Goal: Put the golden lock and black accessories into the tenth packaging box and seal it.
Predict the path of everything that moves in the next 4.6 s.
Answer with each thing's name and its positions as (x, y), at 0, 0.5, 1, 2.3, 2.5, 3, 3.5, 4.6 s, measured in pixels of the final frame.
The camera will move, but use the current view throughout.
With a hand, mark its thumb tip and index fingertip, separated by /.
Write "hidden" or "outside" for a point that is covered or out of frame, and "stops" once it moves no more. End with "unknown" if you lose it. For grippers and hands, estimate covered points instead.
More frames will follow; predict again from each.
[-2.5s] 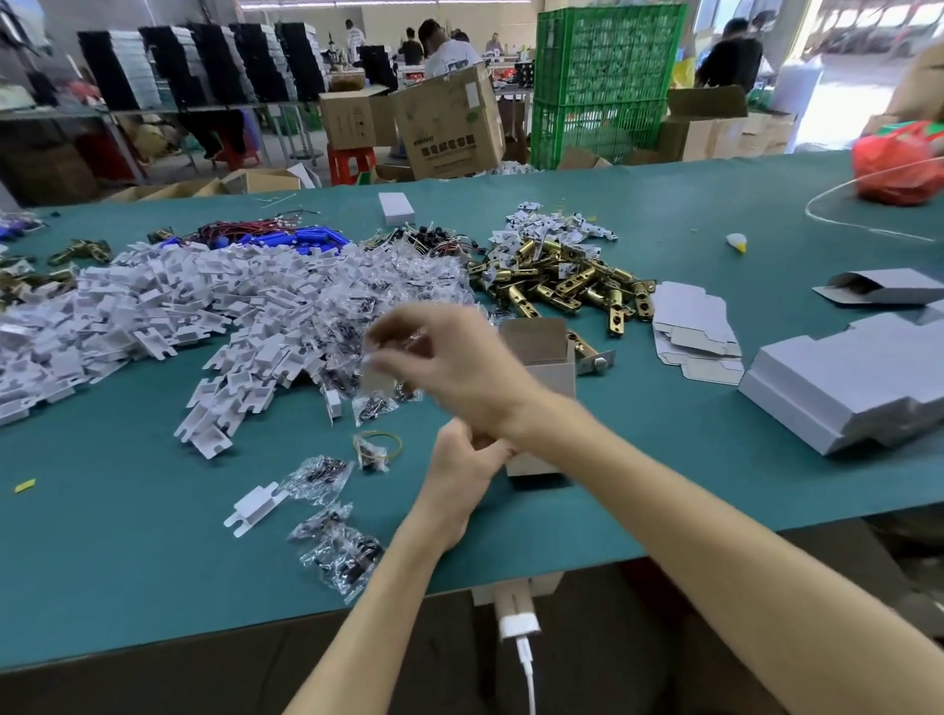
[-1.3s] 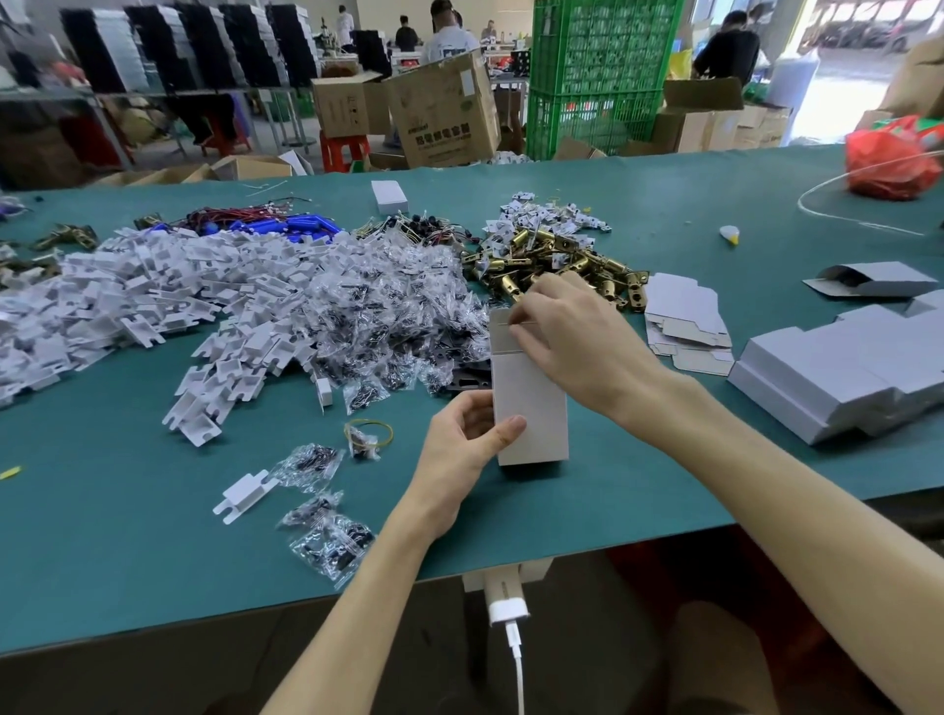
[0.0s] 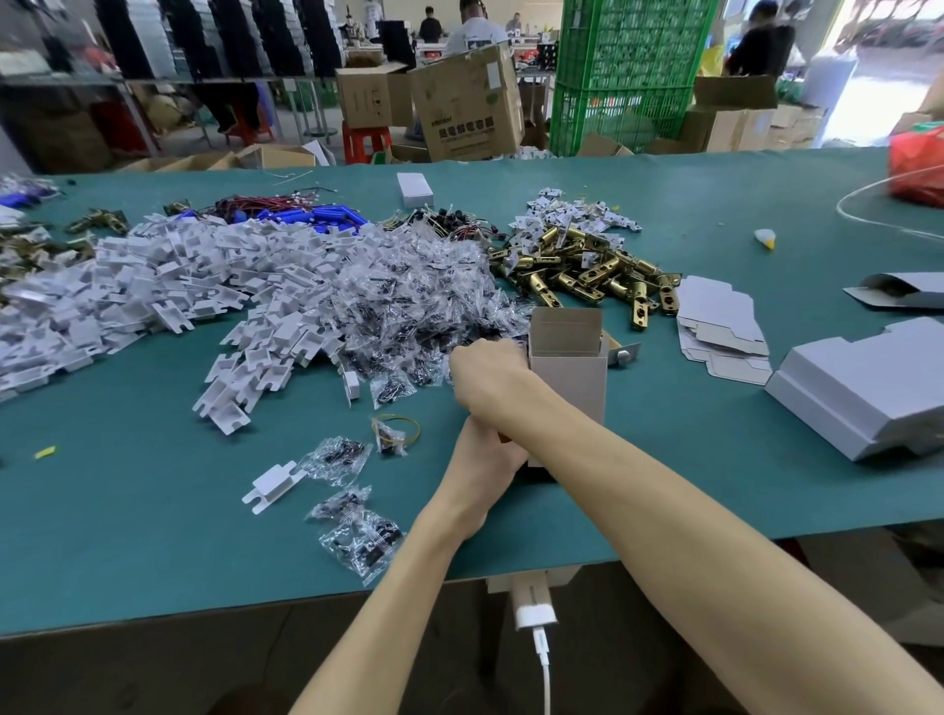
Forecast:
white packaging box: (568, 386) (569, 385) (568, 380) (565, 400) (565, 401) (565, 401) (560, 439) (564, 425)
black strike plate: hidden (457, 390) (428, 354) (556, 302) (570, 331) hidden hidden hidden
left hand: (529, 428)/(535, 414) (533, 426)/(534, 409) (534, 434)/(537, 422) (552, 422)/(540, 399) stops
right hand: (475, 374)/(476, 386) (486, 372)/(476, 382) (418, 345)/(421, 367) (566, 299)/(566, 286) (581, 329)/(577, 319) (578, 341)/(567, 353) (508, 333)/(499, 328) (461, 321)/(470, 333)

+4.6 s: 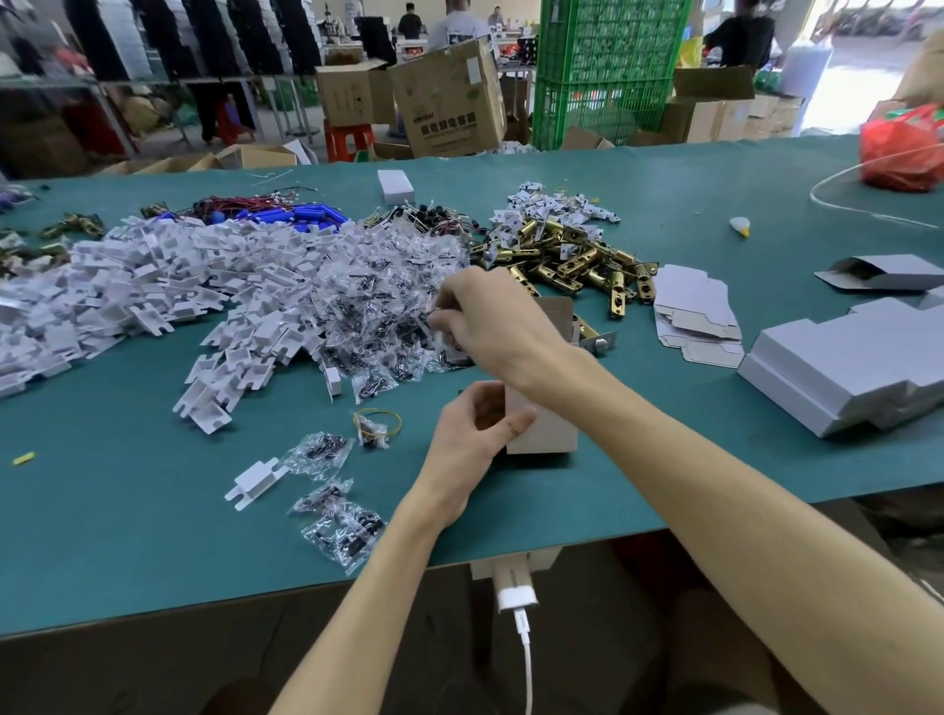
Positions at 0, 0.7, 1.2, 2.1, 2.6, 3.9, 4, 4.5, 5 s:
white packaging box: (541, 413) (542, 390) (540, 389) (541, 393) (541, 391) (529, 441) (530, 443) (529, 446) (529, 471)
small clear bag of black screws: (445, 333) (541, 330) hidden hidden hidden hidden hidden hidden hidden
left hand: (529, 411)/(520, 394) (536, 410)/(508, 351) (534, 408)/(505, 349) (532, 410)/(500, 345) (530, 407)/(496, 334) (503, 391)/(506, 398) (502, 389)/(508, 400) (506, 387)/(503, 358) (507, 397)/(500, 407)
right hand: (436, 313)/(445, 325) (547, 314)/(541, 317) (546, 318)/(525, 330) (529, 344)/(540, 340) (532, 346)/(545, 344) (542, 387)/(535, 394) (544, 386)/(536, 396) (542, 387)/(556, 364) (525, 404)/(531, 397)

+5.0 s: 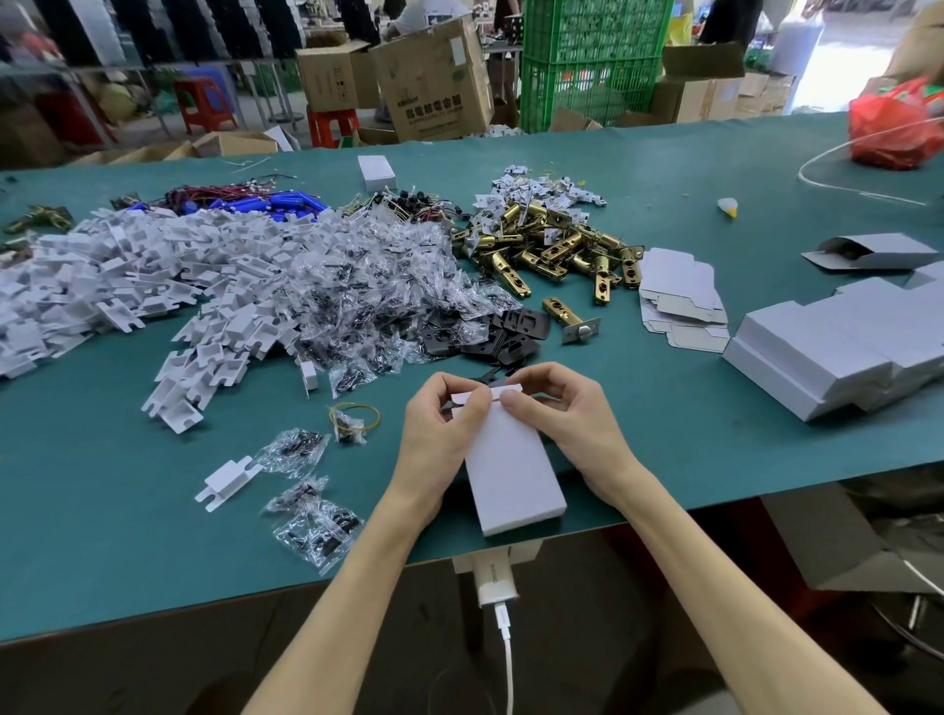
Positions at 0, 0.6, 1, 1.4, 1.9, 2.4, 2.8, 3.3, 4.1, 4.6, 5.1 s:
white packaging box: (509, 463) (507, 461) (511, 460) (526, 465) (529, 471) (532, 470) (534, 465) (532, 468) (537, 444) (534, 435) (542, 448)
left hand: (486, 388)/(479, 399) (483, 390)/(468, 406) (483, 393)/(470, 407) (495, 397)/(480, 413) (498, 396)/(490, 399) (496, 400)/(493, 410) (494, 398)/(491, 408) (491, 401)/(486, 412) (497, 399)/(509, 382) (493, 400)/(495, 381) (500, 408)/(502, 402)
right hand: (504, 395)/(511, 387) (509, 406)/(502, 377) (513, 403)/(504, 378) (517, 406)/(509, 385) (517, 403)/(499, 391) (519, 413)/(505, 392) (520, 408)/(505, 390) (518, 407)/(505, 393) (535, 382)/(525, 377) (542, 370)/(534, 367) (498, 445)/(523, 372)

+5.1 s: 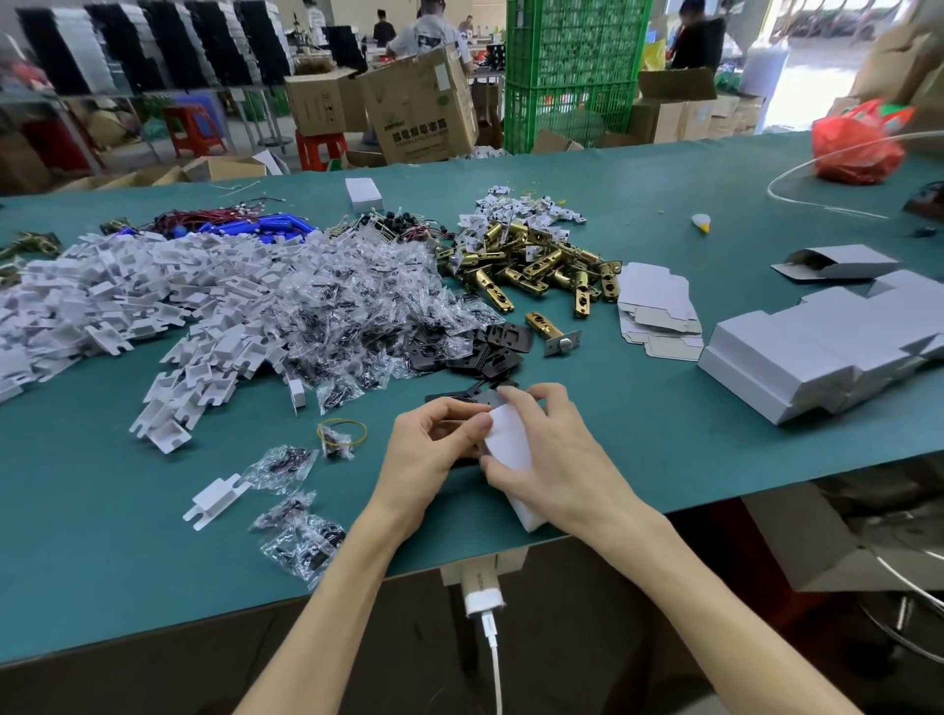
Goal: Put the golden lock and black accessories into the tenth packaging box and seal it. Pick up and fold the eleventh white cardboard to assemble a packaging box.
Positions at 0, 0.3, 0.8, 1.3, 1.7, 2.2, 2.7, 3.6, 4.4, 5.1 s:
white packaging box: (519, 454) (523, 457) (553, 417) (630, 421) (717, 382) (705, 375) stops
white cardboard box blank: (656, 298) (656, 298) (656, 298) (656, 298) (656, 298) (656, 298) (652, 289) (611, 300) (466, 339) (410, 363)
left hand: (483, 419)/(485, 414) (477, 419)/(489, 413) (469, 418)/(486, 415) (469, 420)/(487, 415) (470, 420)/(487, 416) (470, 420)/(487, 417) (468, 419)/(486, 416) (469, 418)/(487, 414) (500, 408)/(436, 334) (448, 384)/(406, 349)
right hand: (481, 455)/(505, 384) (492, 452)/(512, 410) (543, 420)/(548, 373) (530, 425)/(541, 375) (622, 399)/(623, 361) (634, 406)/(626, 376) (599, 334)/(632, 335) (627, 319)/(601, 292) (486, 276)/(464, 263) (476, 374)/(450, 370)

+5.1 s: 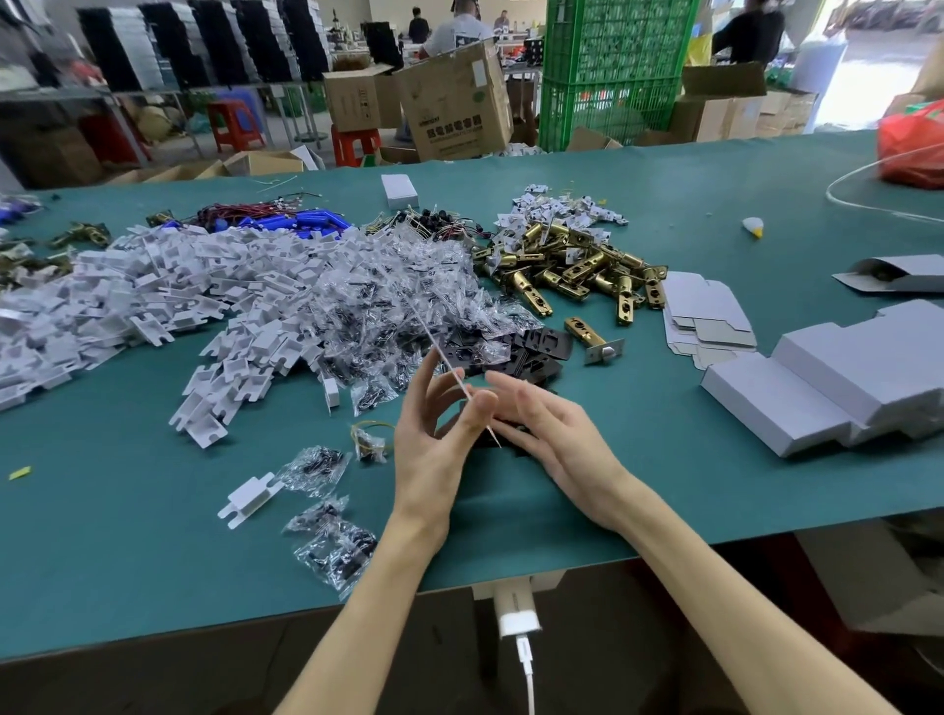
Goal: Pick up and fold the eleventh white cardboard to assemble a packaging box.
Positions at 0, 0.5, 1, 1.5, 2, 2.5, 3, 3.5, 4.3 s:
white cardboard box blank: (451, 370) (402, 364) (446, 380) (453, 391) (473, 410) (478, 417) (485, 429) (494, 445) (516, 469)
left hand: (493, 395)/(445, 354) (445, 380)/(458, 377) (498, 410)/(480, 394) (457, 378)/(474, 392) (468, 392)/(455, 389) (438, 387)/(469, 408) (457, 393)/(462, 364) (465, 398)/(470, 386) (485, 407)/(483, 380)
right hand: (520, 384)/(489, 377) (508, 406)/(494, 382) (497, 402)/(477, 368) (501, 402)/(477, 382) (502, 406)/(482, 420) (511, 404)/(486, 410) (501, 405)/(509, 349) (507, 405)/(501, 382) (511, 409)/(513, 373)

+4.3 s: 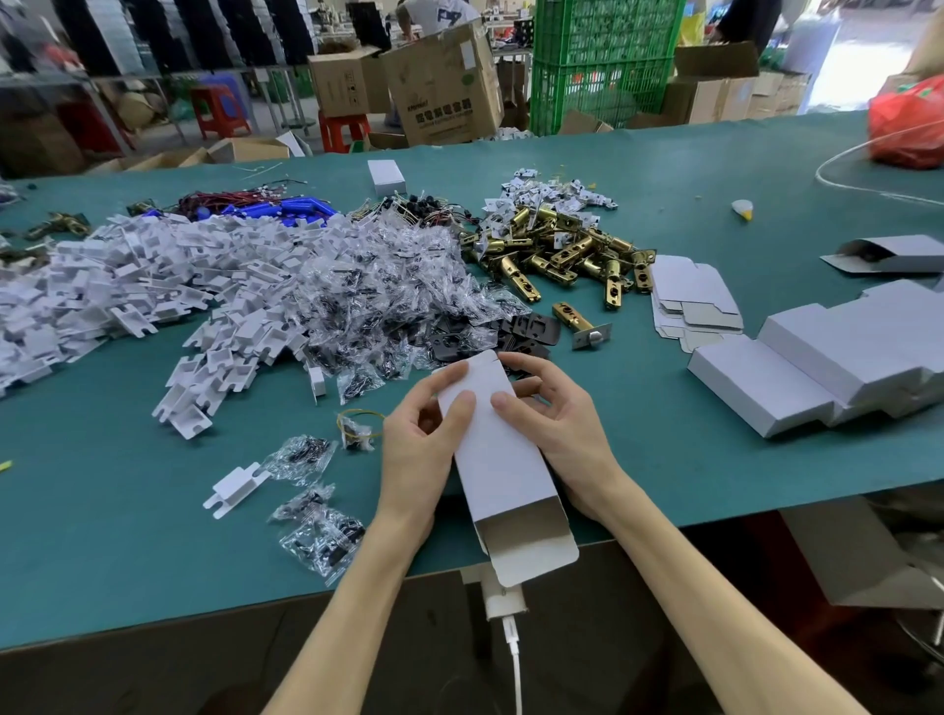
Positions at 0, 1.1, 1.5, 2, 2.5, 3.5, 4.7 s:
white cardboard box blank: (500, 454) (487, 434) (463, 410) (480, 383) (506, 372) (520, 370) (518, 371)
left hand: (470, 393)/(467, 366) (427, 378)/(438, 388) (411, 377)/(407, 381) (440, 382)/(427, 369) (469, 407)/(457, 371) (456, 394)/(450, 367) (456, 395)/(446, 375)
right hand: (495, 394)/(498, 358) (535, 353)/(499, 363) (479, 415)/(477, 387) (524, 373)/(528, 363) (543, 357)/(527, 357) (543, 367)/(553, 351) (550, 363)/(557, 341)

